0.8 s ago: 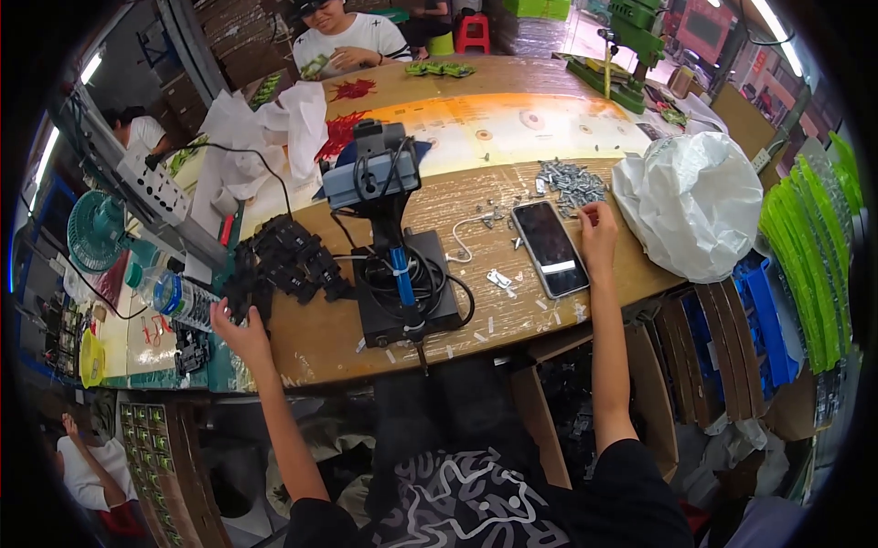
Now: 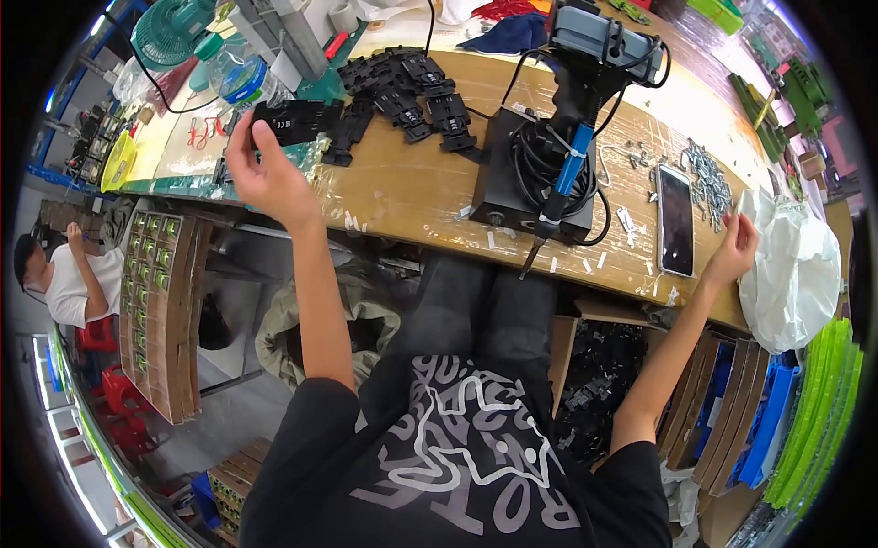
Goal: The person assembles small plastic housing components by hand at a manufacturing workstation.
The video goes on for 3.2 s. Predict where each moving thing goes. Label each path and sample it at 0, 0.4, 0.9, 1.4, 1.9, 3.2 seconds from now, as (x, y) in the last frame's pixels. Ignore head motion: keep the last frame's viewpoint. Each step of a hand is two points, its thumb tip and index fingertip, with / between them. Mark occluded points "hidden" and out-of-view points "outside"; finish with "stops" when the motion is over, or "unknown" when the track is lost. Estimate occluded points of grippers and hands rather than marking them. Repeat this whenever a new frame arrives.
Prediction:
black plastic housing: (295, 121) (456, 251) (550, 293) (546, 309) (536, 347) (502, 333)
small gray plastic clip: hidden (628, 271) (585, 281) (566, 298) (553, 335) hidden
left hand: (261, 123)/(246, 117) (445, 196)/(423, 179) (559, 308)/(546, 248) (543, 319)/(552, 290) (537, 363)/(545, 337) (507, 292)/(508, 288)
right hand: (734, 217)/(737, 214) (628, 272)/(648, 267) (580, 287)/(597, 275) (571, 304)/(584, 291) (557, 339)/(561, 328) (520, 340)/(518, 331)

